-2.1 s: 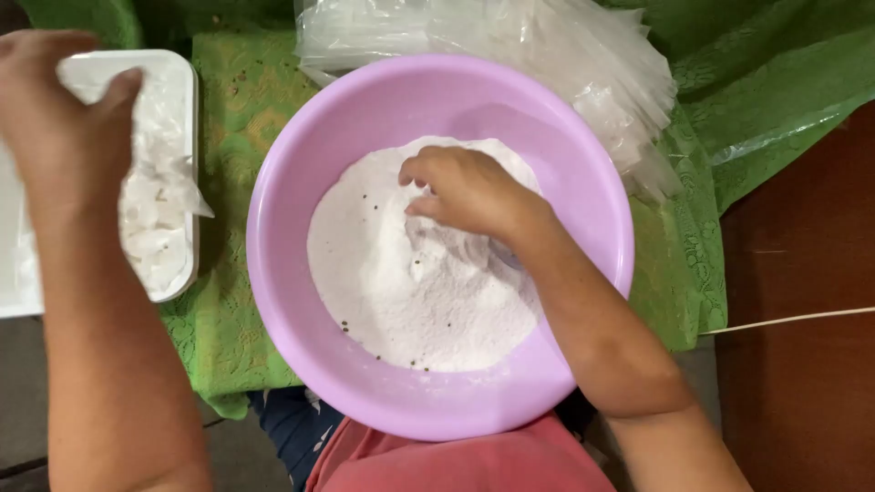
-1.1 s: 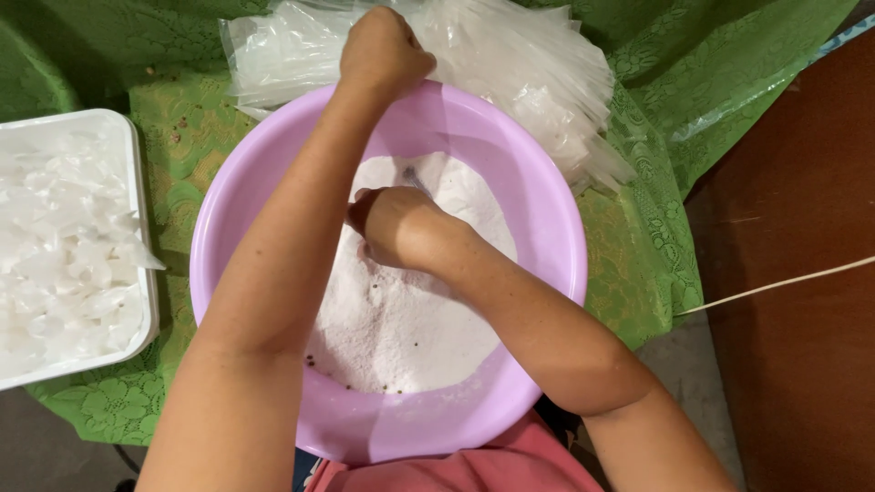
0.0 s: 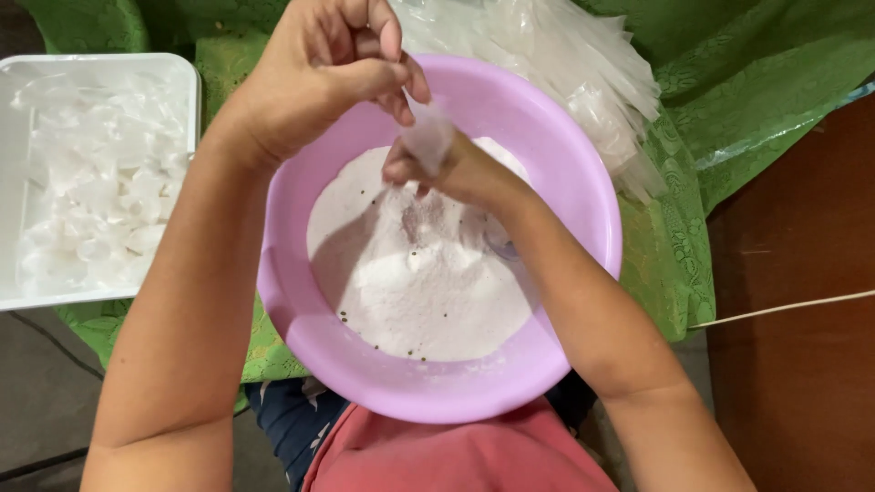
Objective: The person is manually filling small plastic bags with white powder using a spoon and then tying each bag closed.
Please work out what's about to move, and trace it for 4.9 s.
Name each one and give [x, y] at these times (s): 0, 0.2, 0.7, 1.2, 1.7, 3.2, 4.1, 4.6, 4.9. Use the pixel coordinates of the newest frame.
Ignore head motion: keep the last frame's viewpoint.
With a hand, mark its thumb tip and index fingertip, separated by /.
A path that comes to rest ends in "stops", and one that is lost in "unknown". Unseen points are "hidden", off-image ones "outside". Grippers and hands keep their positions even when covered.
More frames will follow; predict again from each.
metal spoon: [495, 238] [495, 238] [481, 206] [479, 213] [471, 188] [567, 81] stops
small clear plastic bag: [425, 130] [451, 92] [492, 73] [399, 125] [366, 113] [396, 161] [418, 181] [409, 171] [413, 168]
left hand: [397, 80]/[398, 66] [359, 74]/[388, 51] [453, 64]/[460, 62] [409, 120]/[377, 129] [358, 115]/[364, 76] [432, 142]/[415, 117] [440, 159]/[436, 171] [441, 155]/[437, 117] [440, 163]/[437, 107]
right hand: [384, 171]/[388, 183] [390, 192]/[389, 202] [472, 157]/[466, 164] [478, 173]/[467, 165] [450, 160]/[442, 140] [628, 30]/[619, 36] [628, 25]/[629, 37] stops

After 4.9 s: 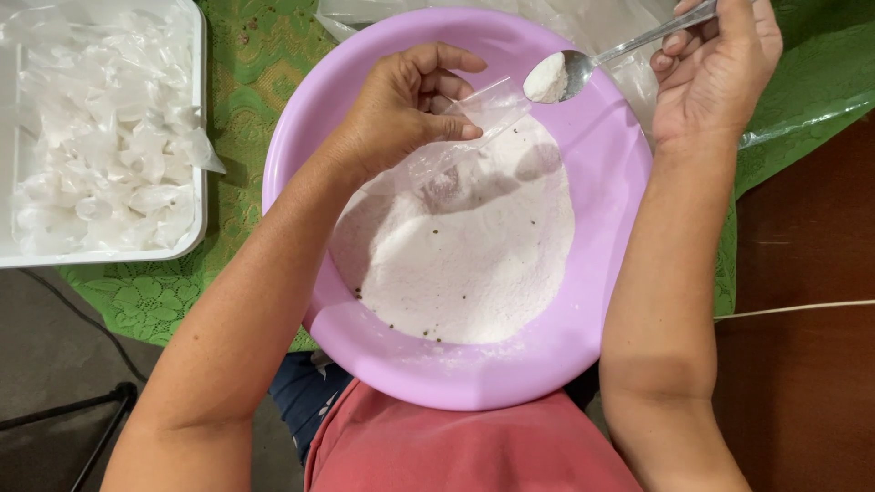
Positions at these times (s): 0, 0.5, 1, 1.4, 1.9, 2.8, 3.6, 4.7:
metal spoon: [629, 45] [631, 45] [621, 50] [576, 49] [593, 53] [610, 42] [615, 13] [467, 152]
small clear plastic bag: [448, 139] [447, 136] [445, 135] [442, 146] [426, 108] [428, 125] [430, 131] [512, 54]
left hand: [479, 135]/[481, 71] [479, 120]/[479, 71] [478, 117]/[476, 68] [484, 138]/[493, 90] [464, 106]/[456, 89] [448, 140]/[438, 132] [466, 132]/[465, 110] [512, 178]/[506, 141]
right hand: outside outside outside outside outside outside outside [543, 33]/[566, 31]

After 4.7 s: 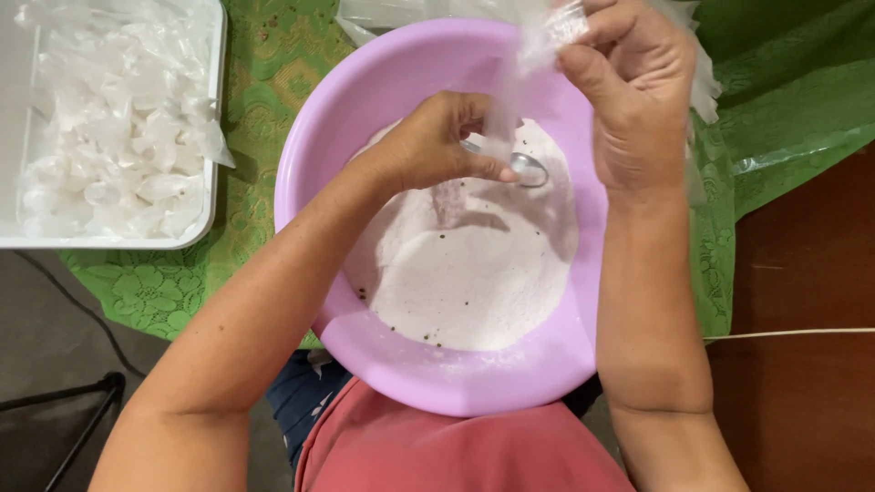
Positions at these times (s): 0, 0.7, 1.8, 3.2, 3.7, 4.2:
small clear plastic bag: [526, 66] [534, 55] [500, 98] [480, 81] [183, 19] hidden
left hand: [518, 185]/[514, 150] [496, 89]/[496, 109] [515, 116]/[472, 110] [488, 78]/[475, 76] outside outside
right hand: [558, 47]/[580, 46] [513, 67]/[479, 42] [514, 67]/[530, 57] [497, 64]/[490, 69] [514, 67]/[514, 50] [464, 179]/[457, 170]

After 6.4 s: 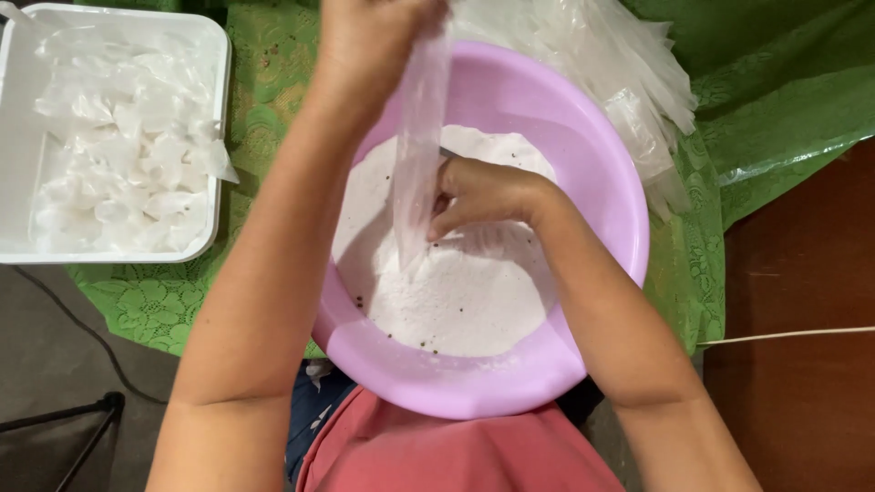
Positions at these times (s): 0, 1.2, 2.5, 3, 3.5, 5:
metal spoon: [451, 154] [490, 159] [613, 59] [589, 65] [568, 58] [597, 62]
small clear plastic bag: [421, 144] [433, 162] [418, 184] [419, 195] stops
left hand: outside [466, 90]/[431, 58] [467, 126]/[451, 125] [475, 140]/[475, 138] [478, 144]/[474, 139] [471, 140]/[485, 105]
right hand: [433, 230]/[432, 228] [478, 147]/[480, 144] [650, 29]/[641, 32] [641, 22]/[635, 30] [616, 16]/[605, 25] [642, 25]/[630, 31]

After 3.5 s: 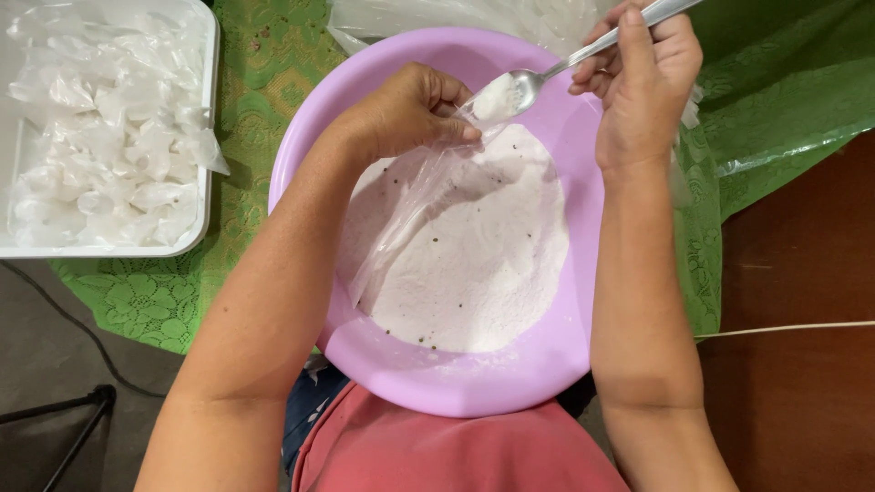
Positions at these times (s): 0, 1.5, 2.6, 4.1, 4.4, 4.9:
metal spoon: [581, 55] [613, 56] [515, 117] [522, 107] stops
small clear plastic bag: [420, 191] [414, 187] [423, 169] [570, 43] [548, 77] [465, 104]
left hand: [481, 140]/[477, 135] [474, 136]/[489, 99] [495, 106]/[496, 71] [511, 94]/[496, 112] [498, 99]/[477, 109] [482, 56]/[469, 62]
right hand: [629, 9]/[617, 18] [655, 19]/[641, 25] [501, 87]/[501, 79] [516, 46]/[498, 66] [652, 8]/[607, 63] [454, 106]/[453, 117]

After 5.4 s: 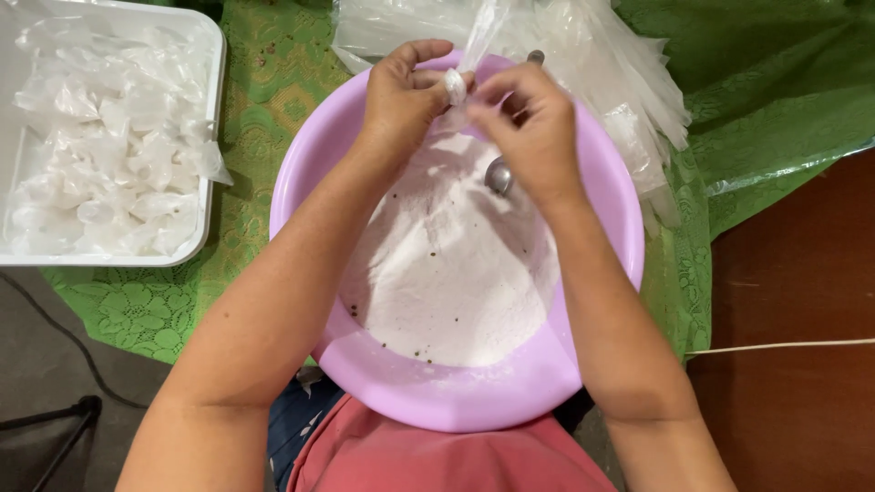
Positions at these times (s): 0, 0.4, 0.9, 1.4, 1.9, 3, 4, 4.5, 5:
small clear plastic bag: [462, 79] [488, 87] [478, 101] [191, 45] hidden hidden hidden hidden hidden
small clear plastic bag: hidden hidden hidden hidden hidden [649, 183] [497, 132] [469, 151] [481, 152]
left hand: [459, 97]/[458, 61] [489, 91]/[478, 102] [486, 101]/[469, 100] [213, 55]/[162, 104] [319, 31]/[301, 0] [437, 135]/[442, 53] [490, 121]/[492, 126] [485, 120]/[499, 91] [501, 126]/[497, 95]
right hand: [473, 108]/[483, 93] [498, 98]/[499, 108] [488, 105]/[488, 113] [590, 58]/[589, 62] [543, 91]/[543, 82] [642, 176]/[662, 172] [461, 251]/[471, 254] [464, 286]/[466, 290] [523, 113]/[526, 113]

